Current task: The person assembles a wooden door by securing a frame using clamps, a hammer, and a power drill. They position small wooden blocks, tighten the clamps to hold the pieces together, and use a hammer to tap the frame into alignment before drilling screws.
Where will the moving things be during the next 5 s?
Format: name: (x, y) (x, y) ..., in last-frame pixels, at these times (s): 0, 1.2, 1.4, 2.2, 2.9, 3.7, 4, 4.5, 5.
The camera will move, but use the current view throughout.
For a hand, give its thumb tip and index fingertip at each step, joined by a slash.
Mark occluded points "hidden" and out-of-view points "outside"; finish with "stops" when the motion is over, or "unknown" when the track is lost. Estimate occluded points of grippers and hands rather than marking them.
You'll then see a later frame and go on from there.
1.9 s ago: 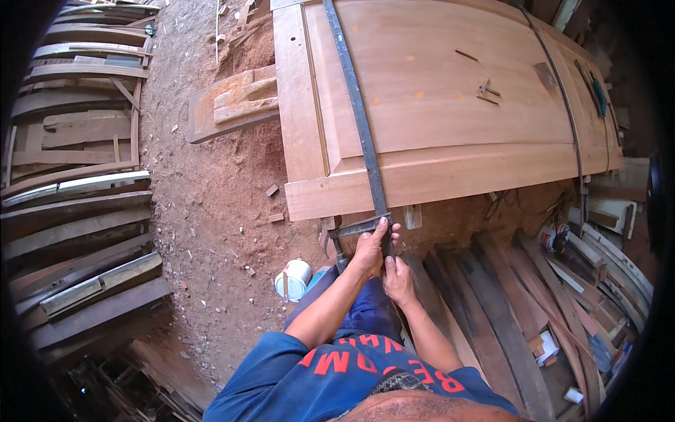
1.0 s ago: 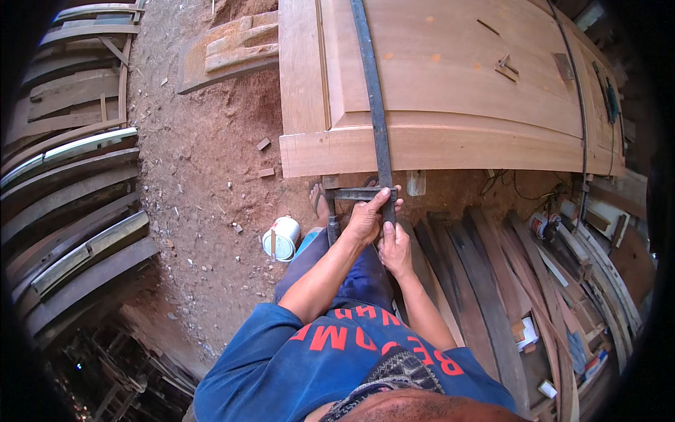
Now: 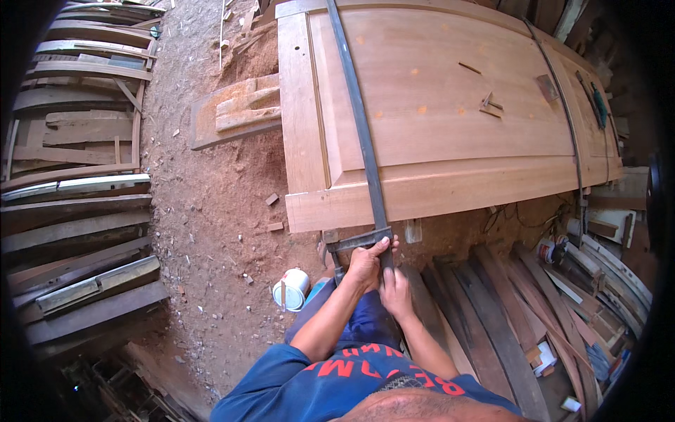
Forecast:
long metal bar clamp: (364, 133) (367, 168) (368, 167) (362, 165) (367, 163) (373, 128) (356, 109) (413, 83) (413, 83)
left hand: (387, 242)/(392, 238) (390, 230)/(392, 236) (390, 232)/(393, 236) (319, 267)/(323, 263) (351, 279)/(353, 278) (331, 268)/(331, 261) (325, 271)/(326, 271) (348, 198)/(337, 206) (382, 202)/(370, 213)
right hand: (387, 269)/(381, 280) (328, 282)/(349, 263) (337, 287)/(331, 280) (331, 280)/(344, 275) (419, 255)/(416, 243) (484, 234)/(482, 226) (503, 222)/(502, 216) (551, 152)/(548, 150) (589, 102)/(591, 98)

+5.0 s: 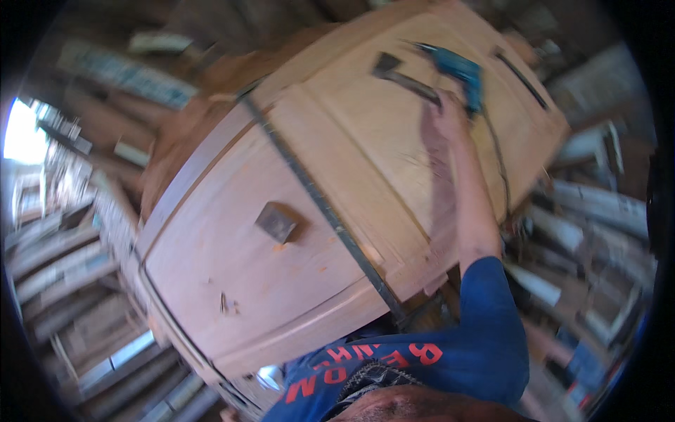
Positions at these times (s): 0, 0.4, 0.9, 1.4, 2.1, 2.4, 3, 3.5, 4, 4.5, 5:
long metal bar clamp: (185, 340) (185, 340) (185, 340) (185, 340) (195, 355) (198, 345) (202, 337) (204, 338) (206, 340) (190, 332) (181, 326)
hatchet with wooden handle: (405, 80) (411, 93) (348, 63) (242, 297) (204, 349) (192, 357) (164, 362) (177, 351) (182, 347) (202, 359) (200, 360)
left hand: (223, 363)/(221, 369) (261, 407)/(263, 410) (306, 400)/(305, 400) (259, 405)/(256, 409) (245, 385)/(247, 383) (249, 388)/(252, 382) (249, 386)/(252, 383) (249, 385)/(250, 383) (249, 384)/(249, 383) (249, 384)/(248, 384) (249, 390)/(255, 381)
right hand: (435, 102)/(437, 88) (420, 101)/(424, 90) (362, 78)/(364, 69) (235, 301)/(238, 295) (210, 356)/(208, 348) (195, 362)/(191, 355) (166, 368)/(162, 363) (175, 353)/(177, 351) (181, 349)/(179, 345) (206, 359)/(204, 355) (207, 359)/(204, 353)

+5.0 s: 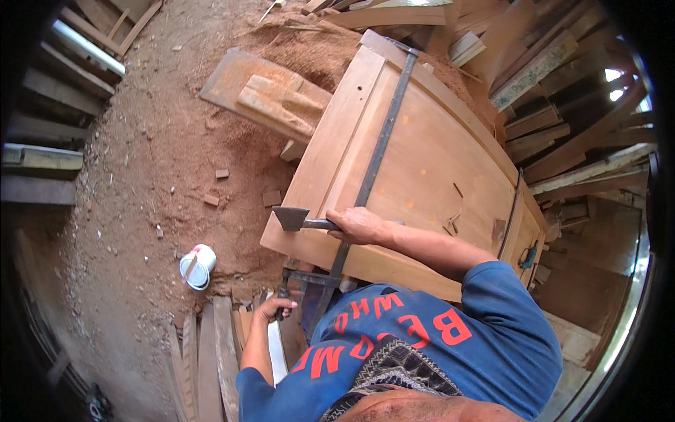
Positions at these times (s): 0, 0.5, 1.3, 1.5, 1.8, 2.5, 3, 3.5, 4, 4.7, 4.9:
long metal bar clamp: (372, 171) (373, 170) (373, 171) (373, 170) (370, 179) (369, 176) (369, 170) (374, 172) (373, 177) (372, 179) (367, 190)
hatchet with wooden handle: (321, 224) (413, 52) (390, 52) outside (358, 48) (367, 77) (422, 194) stops
left hand: (294, 305)/(300, 295) (287, 299)/(278, 294) (288, 301)/(282, 297) (296, 306)/(294, 301) (292, 300)/(286, 296) (296, 303)/(295, 301) (282, 299)/(280, 300) (284, 298)/(283, 297) (287, 297)/(288, 294) (285, 293)/(281, 295) (290, 291)/(286, 293)
right hand: (337, 234)/(337, 222) (398, 62)/(407, 53) (382, 56)/(388, 62) (357, 5)/outside (368, 50)/(370, 44) (373, 88)/(384, 93) (416, 209)/(419, 207) (412, 205)/(414, 205) stops

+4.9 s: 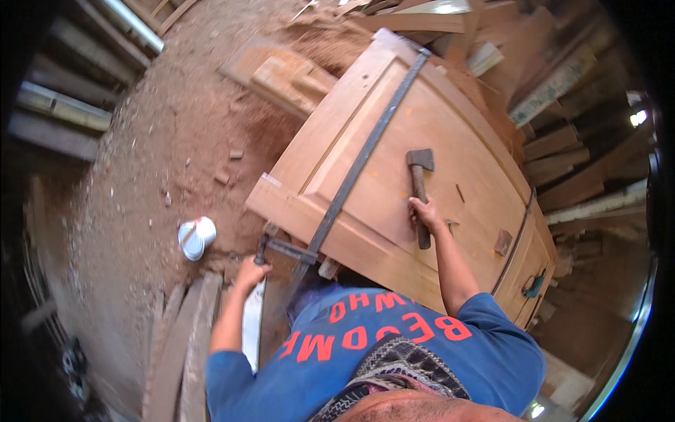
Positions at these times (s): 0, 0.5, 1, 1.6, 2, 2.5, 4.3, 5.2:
long metal bar clamp: (356, 169) (354, 188) (354, 191) (356, 194) (358, 184) (376, 154) (377, 164) (351, 188)
hatchet with wooden handle: (420, 191) (396, 171) (264, 142) (261, 143) (283, 182) (310, 177) (352, 38) (340, 118)
right hand: (411, 198)/(415, 203) (405, 190)/(409, 186) (289, 151)/(288, 150) (295, 149)/(296, 148) (318, 200)/(321, 190) (327, 199)/(327, 190) (370, 44)/(372, 42) (362, 131)/(372, 138)

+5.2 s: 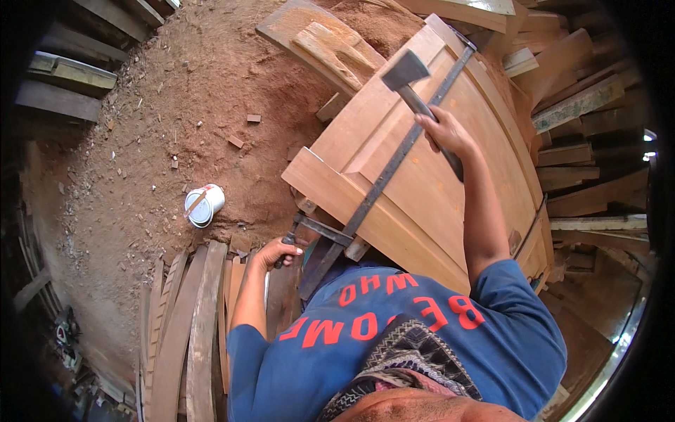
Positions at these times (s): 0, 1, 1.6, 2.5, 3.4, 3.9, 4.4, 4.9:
long metal bar clamp: (388, 171) (388, 138) (390, 133) (412, 129) (404, 143) (396, 157) (389, 169) (391, 171)
hatchet with wooden handle: (418, 105) (459, 205) (457, 202) (458, 189) stops
left hand: (299, 251)/(302, 245) (274, 235)/(270, 235) (271, 237)/(264, 233) (279, 248)/(275, 248) (285, 251)/(276, 243) (291, 249)/(287, 240) (291, 245)/(286, 234) (292, 243)/(287, 232)
right hand: (417, 118)/(423, 126) (441, 206)/(449, 203) (442, 205)/(448, 204) (444, 46)/(428, 31) (447, 63)/(433, 52) (324, 141)/(309, 138) (317, 141)/(315, 142) (320, 148)/(307, 148)

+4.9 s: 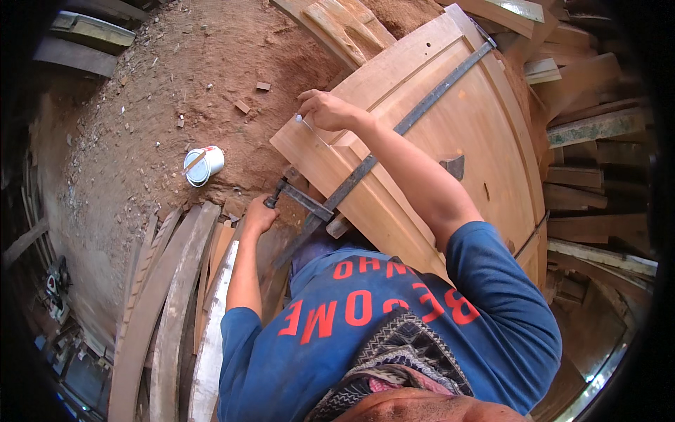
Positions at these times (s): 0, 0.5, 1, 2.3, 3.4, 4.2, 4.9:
long metal bar clamp: (384, 151) (386, 147) (394, 134) (400, 109) (467, 200) stops
hatchet with wooden handle: (450, 177) (450, 177) (450, 177) (450, 203) (436, 189) stops
left hand: (276, 211)/(274, 199) (276, 210)/(272, 200) (279, 214)/(281, 207) (255, 190)/(253, 189) (357, 222)/(362, 199) (338, 295)/(334, 277) (334, 284)/(332, 269)
right hand: (315, 118)/(303, 117) (332, 158)/(330, 149) (334, 164)/(332, 150) (443, 244)/(449, 232) (461, 321)/(467, 310) (464, 313)/(465, 305) (462, 315)/(465, 306)

